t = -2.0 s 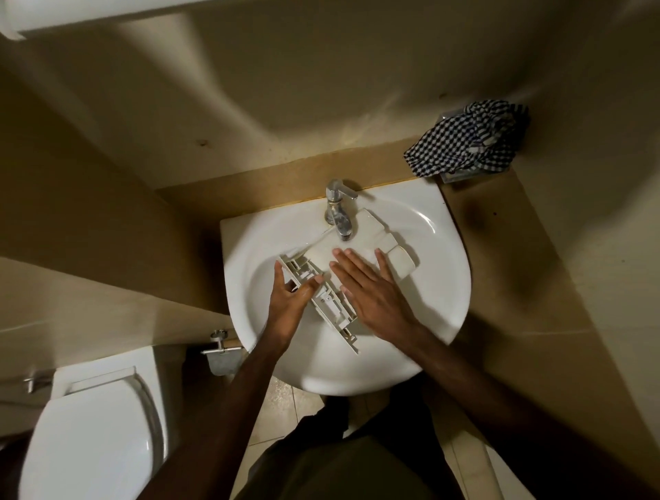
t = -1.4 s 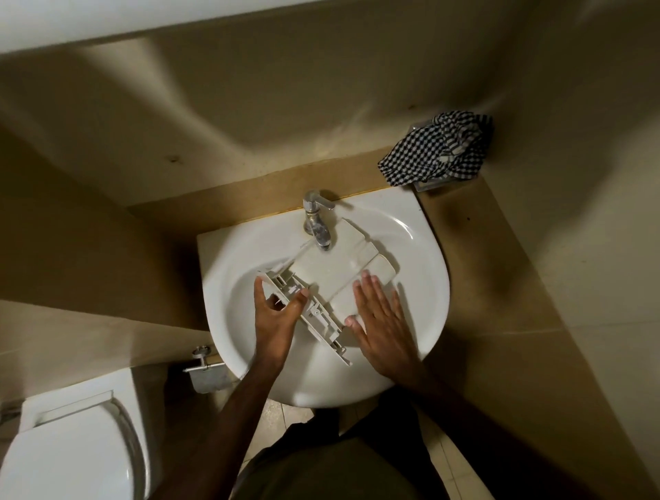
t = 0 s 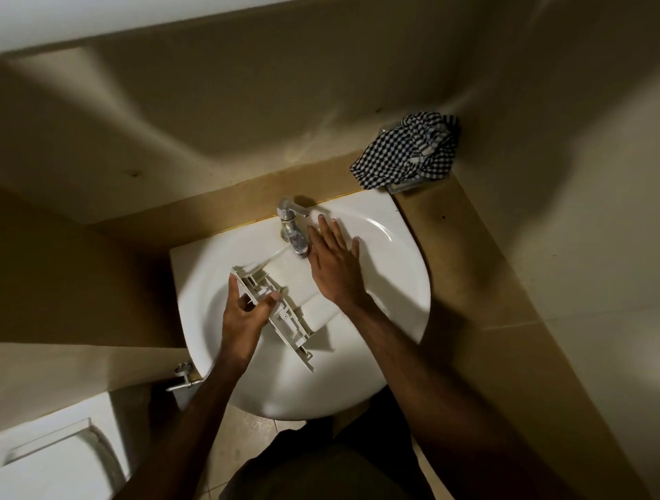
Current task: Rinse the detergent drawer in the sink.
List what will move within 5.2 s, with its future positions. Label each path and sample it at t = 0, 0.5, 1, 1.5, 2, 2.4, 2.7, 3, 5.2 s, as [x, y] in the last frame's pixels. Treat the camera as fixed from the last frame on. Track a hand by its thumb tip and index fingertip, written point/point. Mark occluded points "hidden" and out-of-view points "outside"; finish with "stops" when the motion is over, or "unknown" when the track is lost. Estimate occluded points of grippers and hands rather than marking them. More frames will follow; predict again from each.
white detergent drawer with blue insert: [301, 286] [302, 286] [302, 284] [300, 285] [300, 286] [301, 283] [300, 284] [301, 285] [357, 250]
left hand: [278, 293]/[251, 272] [281, 292]/[252, 268] [278, 293]/[255, 269] [275, 294]/[245, 271] [271, 292]/[247, 269] [269, 289]/[245, 266] [270, 291]/[247, 268] [270, 291]/[244, 267] [287, 242]/[295, 212]
right hand: [314, 250]/[316, 227] [317, 258]/[322, 233] [313, 293]/[292, 271] [316, 317]/[314, 282] [347, 308]/[348, 280] [324, 310]/[358, 287] [316, 297]/[356, 295] [343, 275]/[349, 283] [411, 205]/[397, 215]

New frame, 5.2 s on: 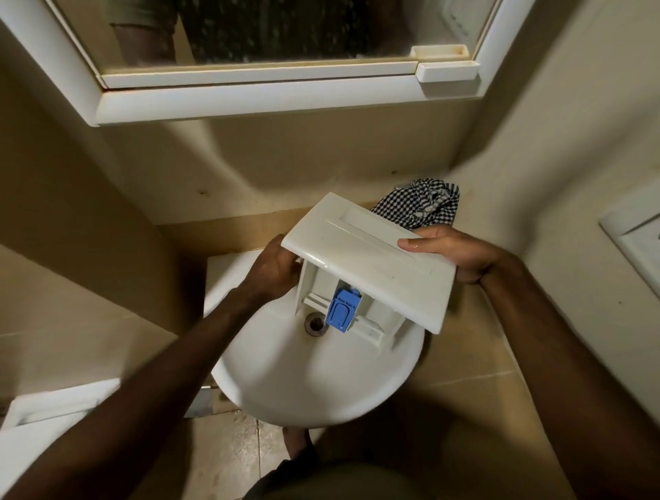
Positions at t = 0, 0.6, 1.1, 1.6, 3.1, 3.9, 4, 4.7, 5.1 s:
white detergent drawer with blue insert: [359, 278] [326, 289] [317, 274] [320, 299] [315, 307] [336, 276] [326, 303] [329, 264] [326, 311]
left hand: [303, 264]/[315, 241] [310, 300]/[303, 272] [303, 285]/[290, 258] [314, 307]/[300, 288] [299, 319]/[292, 297] [315, 310]/[303, 291] [314, 313]/[303, 286] [296, 296]/[289, 279] [297, 339]/[286, 315]
right hand: [405, 247]/[394, 254] [360, 221]/[350, 241] [345, 300]/[344, 286] [359, 305]/[360, 302] [356, 306]/[357, 303] [376, 301]/[377, 295] [366, 306]/[367, 303] [370, 281]/[368, 276] [369, 316]/[370, 317]

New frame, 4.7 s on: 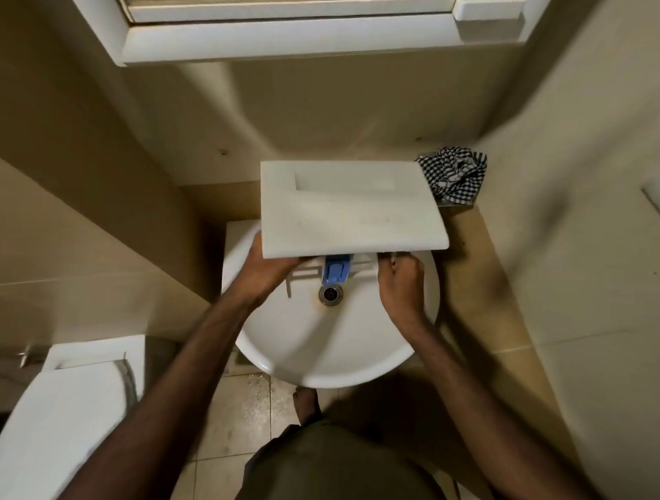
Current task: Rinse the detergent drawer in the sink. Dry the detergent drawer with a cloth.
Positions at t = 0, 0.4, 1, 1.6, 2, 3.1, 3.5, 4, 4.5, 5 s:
white detergent drawer with blue insert: [346, 227] [341, 275] [314, 262] [312, 258] [313, 254] [323, 256] [304, 252] [298, 242] [312, 253] [318, 245]
black and white checkered cloth: [453, 174] [453, 174] [453, 174] [444, 164] [472, 140] [287, 218] [346, 194] [291, 212] [309, 213] [334, 198]
left hand: [313, 256]/[306, 238] [312, 296]/[302, 276] [287, 272]/[282, 254] [287, 269]/[287, 248] [289, 267]/[291, 249] [303, 274]/[291, 266] [285, 273]/[279, 255] [274, 263]/[274, 250] [276, 271]/[278, 262] [284, 261]/[284, 259]
right hand: [387, 248]/[385, 242] [384, 284]/[384, 286] [425, 236]/[422, 230] [417, 181]/[434, 182] [523, 111]/[501, 129] [271, 230]/[289, 199] [346, 205]/[358, 204] [312, 221]/[317, 204] [325, 214]/[338, 216] [332, 208]/[345, 207]

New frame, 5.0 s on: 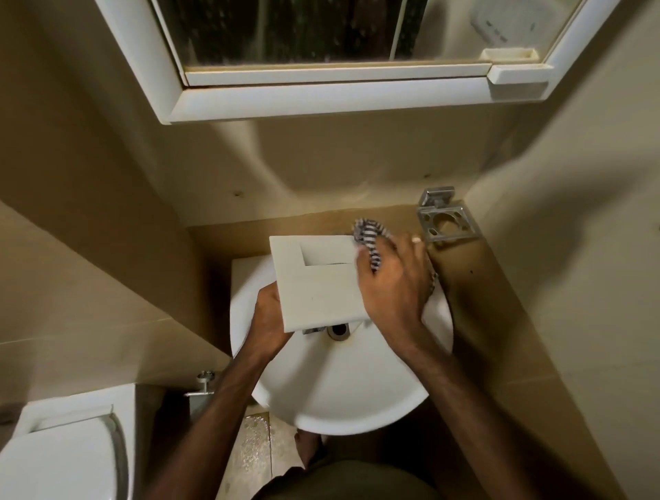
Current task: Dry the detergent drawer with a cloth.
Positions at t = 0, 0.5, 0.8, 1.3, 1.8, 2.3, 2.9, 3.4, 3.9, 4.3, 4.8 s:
white detergent drawer with blue insert: [342, 286] [315, 286] [334, 281] [318, 284] [350, 288] [326, 294] [324, 299] [322, 301] [313, 297] [315, 297] [306, 292]
black and white checkered cloth: [375, 245] [368, 254] [300, 277] [369, 245] [329, 238] [401, 251] [375, 240] [351, 257] [360, 360] [354, 316] [336, 292]
left hand: [307, 303]/[310, 302] [294, 297]/[292, 279] [305, 297]/[299, 272] [291, 298]/[289, 293] [317, 302]/[309, 298] [301, 298]/[294, 277] [287, 254]/[313, 264] [279, 253]/[308, 266] [272, 245]/[294, 258] [277, 246]/[301, 256] [270, 245]/[293, 256]
right hand: [357, 248]/[367, 246] [364, 264]/[370, 251] [287, 296]/[289, 270] [370, 248]/[374, 244] [311, 230]/[310, 230] [402, 244]/[397, 243] [374, 257]/[376, 236] [337, 291]/[343, 289] [336, 316]/[346, 323] [326, 256]/[327, 249] [352, 332]/[348, 284]

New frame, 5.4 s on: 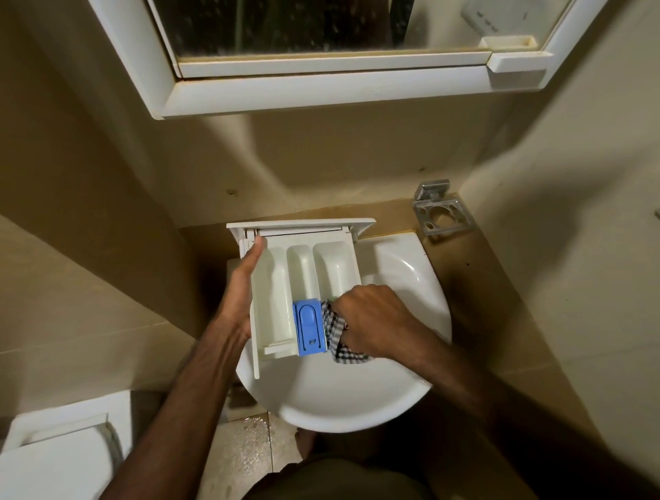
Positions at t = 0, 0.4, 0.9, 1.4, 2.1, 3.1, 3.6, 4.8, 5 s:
white detergent drawer with blue insert: [305, 290] [311, 289] [317, 286] [330, 292] [329, 286] [340, 290] [336, 289] stops
black and white checkered cloth: [341, 333] [329, 268] [335, 267] [358, 332] [377, 311] [336, 254] [335, 273] [349, 282] [349, 280]
left hand: [270, 238]/[286, 246] [278, 241]/[300, 254] [285, 244]/[307, 256] [289, 245]/[301, 246] [288, 242]/[312, 251] [287, 239]/[336, 248] [281, 239]/[332, 249] [280, 241]/[327, 253] [279, 239]/[323, 251]
right hand: [353, 320]/[348, 312] [349, 295]/[339, 264] [352, 293]/[347, 271] [360, 315]/[365, 321] [374, 293]/[373, 295] [354, 267]/[341, 235] [348, 263]/[336, 229] [345, 280]/[362, 259] [340, 276]/[359, 265]

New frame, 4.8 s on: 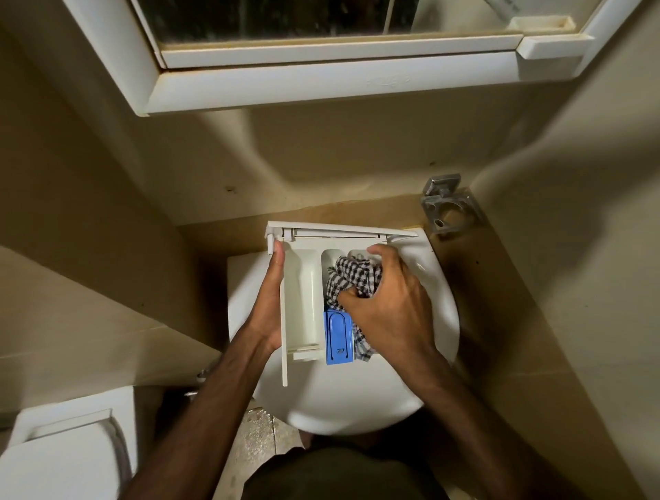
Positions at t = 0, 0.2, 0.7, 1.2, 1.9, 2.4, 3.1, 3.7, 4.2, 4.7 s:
white detergent drawer with blue insert: [338, 297] [337, 295] [336, 291] [332, 299] [338, 295] [342, 314] [353, 319] [369, 313] [358, 310] [362, 309]
black and white checkered cloth: [353, 286] [353, 284] [334, 276] [342, 314] [343, 307] [352, 333] [361, 339] [370, 331] [364, 328] [314, 283]
left hand: [280, 242]/[329, 254] [279, 240]/[325, 251] [287, 237]/[329, 252] [291, 243]/[324, 256] [303, 252]/[330, 267] [303, 268]/[326, 282] [313, 267]/[345, 284] [332, 263]/[356, 278] [313, 251]/[354, 266] [311, 268]/[340, 274]
right hand: [348, 284]/[366, 262] [343, 280]/[363, 268] [341, 292]/[333, 269] [332, 295]/[340, 299] [335, 277]/[337, 273] [332, 307]/[346, 310] [351, 318]/[374, 326] [365, 301]/[371, 307] [360, 303]/[381, 319] [327, 318]/[323, 297]

